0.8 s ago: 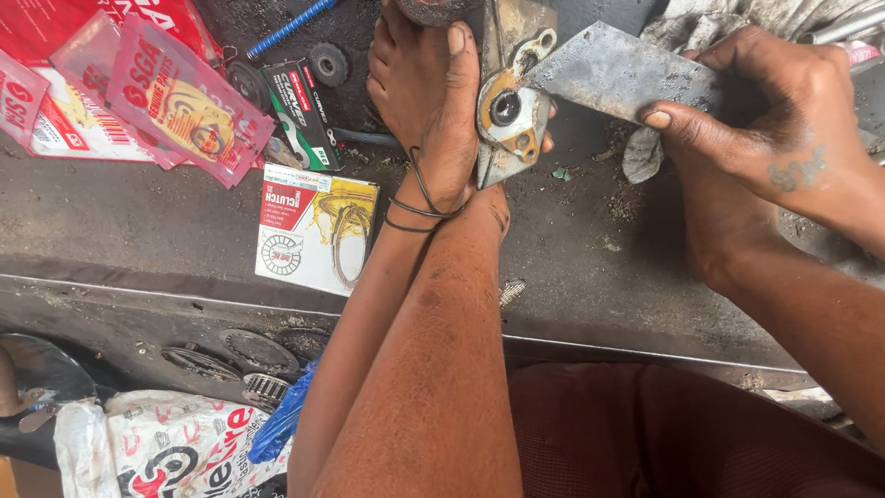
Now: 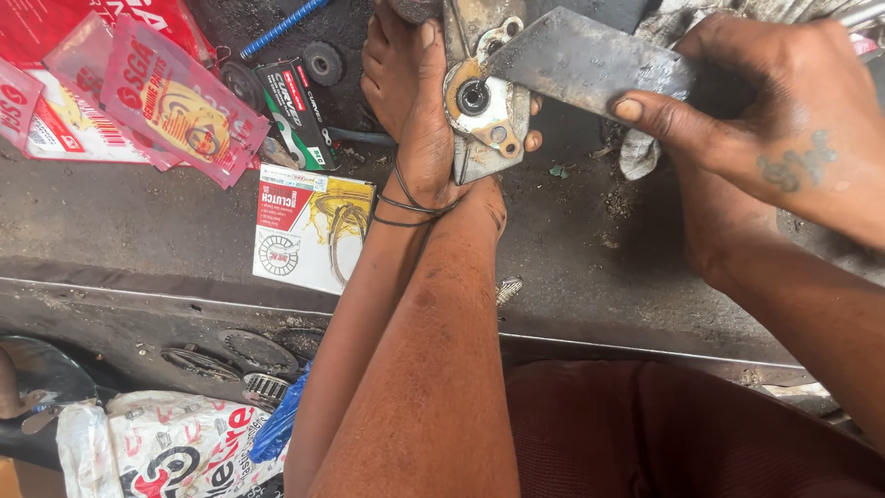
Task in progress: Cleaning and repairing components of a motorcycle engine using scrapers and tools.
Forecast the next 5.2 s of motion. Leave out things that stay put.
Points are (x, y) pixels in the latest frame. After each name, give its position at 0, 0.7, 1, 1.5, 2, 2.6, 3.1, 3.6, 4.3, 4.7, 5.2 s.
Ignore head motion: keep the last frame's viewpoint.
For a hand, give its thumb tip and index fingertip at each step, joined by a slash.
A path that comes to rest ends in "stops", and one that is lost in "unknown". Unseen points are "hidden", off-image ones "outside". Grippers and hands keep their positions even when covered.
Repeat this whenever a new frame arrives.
flat metal scraper blade: (608, 69) (602, 73) (612, 44) (561, 42) (560, 44) (549, 18) (532, 35) (541, 54) (678, 43) (634, 72) (600, 61)
metal engine cover with gasket: (487, 90) (493, 78) (491, 80) (492, 88) (490, 91) (488, 83) (511, 106) (509, 106) (518, 83) (508, 86) (515, 101)
left hand: (429, 42)/(502, 41) (417, 49)/(415, 7) (417, 43)/(494, 24) (412, 40)/(496, 28) (409, 45)/(485, 15) (422, 32)/(494, 11) (462, 40)/(432, 4) (471, 45)/outside (461, 25)/(513, 4) (451, 35)/(501, 9) (469, 37)/(541, 46)
right hand: (634, 121)/(687, 60) (622, 123)/(657, 95) (636, 96)/(677, 80) (592, 91)/(644, 53) (585, 101)/(638, 58) (576, 76)/(629, 29) (555, 96)/(607, 66) (576, 88)/(621, 72) (702, 102)/(755, 55) (669, 119)/(723, 59) (642, 113)/(702, 81)

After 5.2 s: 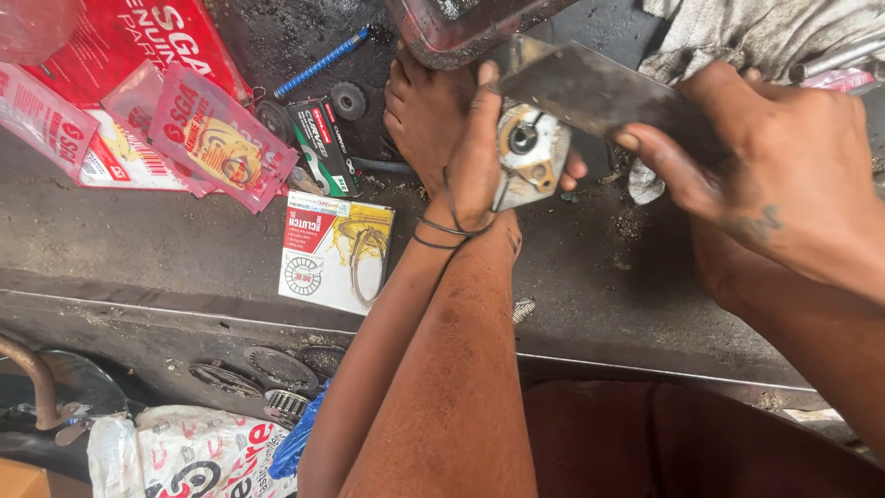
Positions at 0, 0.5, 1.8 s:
flat metal scraper blade: (611, 97) (563, 73) (748, 9)
metal engine cover with gasket: (531, 131) (528, 130) (525, 111)
left hand: (489, 74)/(556, 81) (491, 72)/(438, 39) (471, 76)/(499, 50)
right hand: (652, 145)/(708, 115) (597, 129)/(644, 93) (675, 142)/(702, 92)

